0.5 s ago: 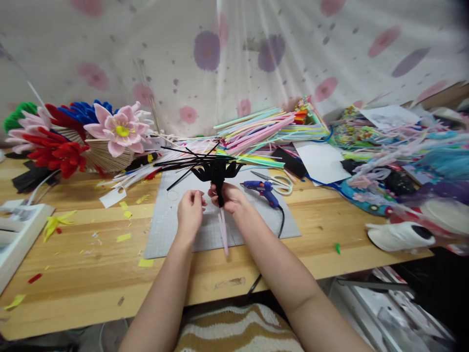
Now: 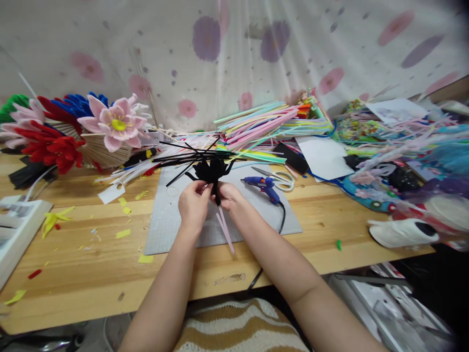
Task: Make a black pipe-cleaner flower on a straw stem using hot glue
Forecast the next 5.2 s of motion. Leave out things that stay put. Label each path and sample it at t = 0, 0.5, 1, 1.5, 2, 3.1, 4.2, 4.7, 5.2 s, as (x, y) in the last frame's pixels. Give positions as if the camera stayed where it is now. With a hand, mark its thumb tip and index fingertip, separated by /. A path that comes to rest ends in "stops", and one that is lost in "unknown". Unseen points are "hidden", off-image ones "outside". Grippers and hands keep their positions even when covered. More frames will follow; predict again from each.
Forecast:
black pipe-cleaner flower with pink straw stem: (213, 175) (210, 176) (208, 177) (208, 176) (208, 175) (201, 179) (205, 180) (206, 181) (199, 178)
left hand: (212, 185)/(209, 185) (211, 185)/(209, 186) (209, 185)/(207, 187) (209, 184)/(207, 187) (208, 183)/(207, 186) (201, 184)/(205, 192) (204, 185)/(207, 190) (203, 187)/(202, 191) (197, 186)/(193, 191)
right hand: (207, 175)/(204, 181) (206, 187)/(212, 186) (204, 184)/(210, 187) (204, 182)/(208, 186) (207, 183)/(208, 184) (208, 179)/(208, 184) (214, 183)/(214, 188) (218, 182)/(218, 190) (211, 185)/(228, 172)

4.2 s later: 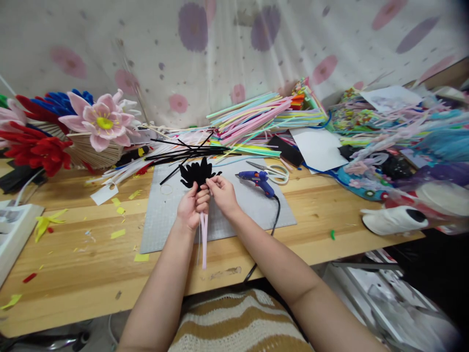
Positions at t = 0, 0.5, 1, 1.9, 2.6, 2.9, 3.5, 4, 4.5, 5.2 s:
black pipe-cleaner flower with pink straw stem: (198, 177) (198, 178) (190, 175) (190, 175) (192, 175) (189, 175) (190, 174) (191, 175) (191, 175) (196, 175)
left hand: (196, 182)/(200, 187) (196, 184)/(194, 188) (189, 183)/(186, 188) (188, 181)/(194, 188) (193, 180)/(199, 185) (192, 178)/(196, 190) (193, 177)/(194, 192) (191, 180)/(192, 193) (194, 178)/(196, 191) (194, 180)/(200, 186)
right hand: (207, 180)/(207, 185) (210, 179)/(211, 186) (203, 182)/(221, 168) (200, 179)/(201, 183) (202, 177)/(204, 180) (197, 181)/(198, 184) (198, 178)/(202, 182) (202, 179)/(201, 182) (202, 180)/(202, 182) (207, 176)/(206, 178)

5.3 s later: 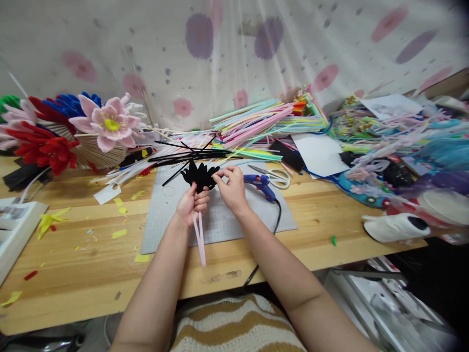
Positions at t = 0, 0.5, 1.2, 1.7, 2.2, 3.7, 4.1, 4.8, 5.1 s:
black pipe-cleaner flower with pink straw stem: (199, 178) (187, 177) (184, 179) (185, 179) (189, 178) stops
blue hot glue gun: (261, 184) (261, 184) (235, 183) (218, 182) (218, 180) (220, 177) (216, 177) (221, 175) (223, 176)
left hand: (197, 182)/(202, 187) (184, 181)/(190, 183) (181, 184)/(188, 186) (183, 183)/(191, 186) (187, 183)/(192, 190) (190, 183)/(192, 191) (190, 183)/(195, 190) stops
right hand: (216, 175)/(214, 176) (275, 182)/(278, 187) (233, 196)/(232, 188) (213, 191)/(215, 187) (213, 189)/(214, 183) (215, 187)/(218, 182) (213, 187)/(213, 180) (218, 186)/(220, 181) (219, 186)/(220, 181)

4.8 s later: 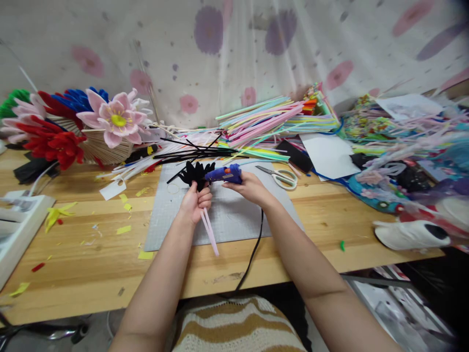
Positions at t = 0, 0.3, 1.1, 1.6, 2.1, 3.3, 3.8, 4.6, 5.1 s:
blue hot glue gun: (227, 174) (228, 175) (229, 175) (228, 178) (251, 169) (265, 178) stops
left hand: (196, 180)/(201, 187) (196, 181)/(201, 187) (197, 180)/(202, 187) (197, 181)/(203, 187) (196, 181)/(205, 182) (198, 179)/(209, 181) (199, 177)/(208, 185) (202, 181)/(208, 189) (207, 180)/(208, 190)
right hand: (223, 185)/(225, 180) (224, 185)/(225, 180) (225, 185)/(225, 179) (224, 188)/(229, 187) (244, 179)/(242, 181) (233, 183)/(251, 172) unknown

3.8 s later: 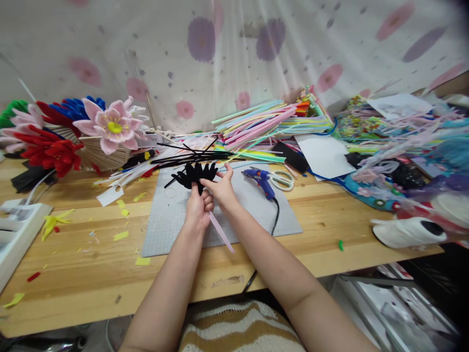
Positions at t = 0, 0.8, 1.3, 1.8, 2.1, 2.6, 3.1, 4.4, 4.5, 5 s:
black pipe-cleaner flower with pink straw stem: (196, 177) (199, 179) (199, 179) (199, 179) (198, 179) (197, 181) (195, 182) (206, 176) stops
left hand: (196, 180)/(205, 188) (198, 185)/(205, 193) (204, 183)/(205, 194) (202, 183)/(203, 195) (200, 182)/(202, 194) (200, 185)/(205, 190) (197, 185)/(203, 190) (212, 190)/(204, 191) stops

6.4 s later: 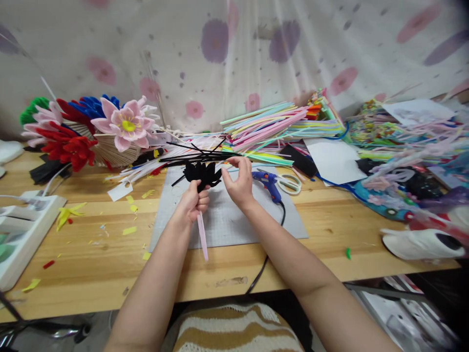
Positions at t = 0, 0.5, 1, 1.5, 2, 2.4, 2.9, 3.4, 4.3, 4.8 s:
left hand: (201, 180)/(207, 187) (207, 182)/(207, 192) (208, 183)/(205, 194) (203, 185)/(202, 195) (206, 187)/(202, 197) (217, 196)/(214, 194) (208, 192)/(206, 196) (205, 186)/(205, 196) (203, 183)/(205, 195) (203, 182)/(205, 194)
right hand: (224, 169)/(227, 163) (211, 185)/(227, 164) (209, 183)/(223, 169) (207, 183)/(221, 168) (208, 183)/(222, 168) (208, 183)/(219, 176) (206, 184)/(219, 175) (205, 184)/(218, 169) stops

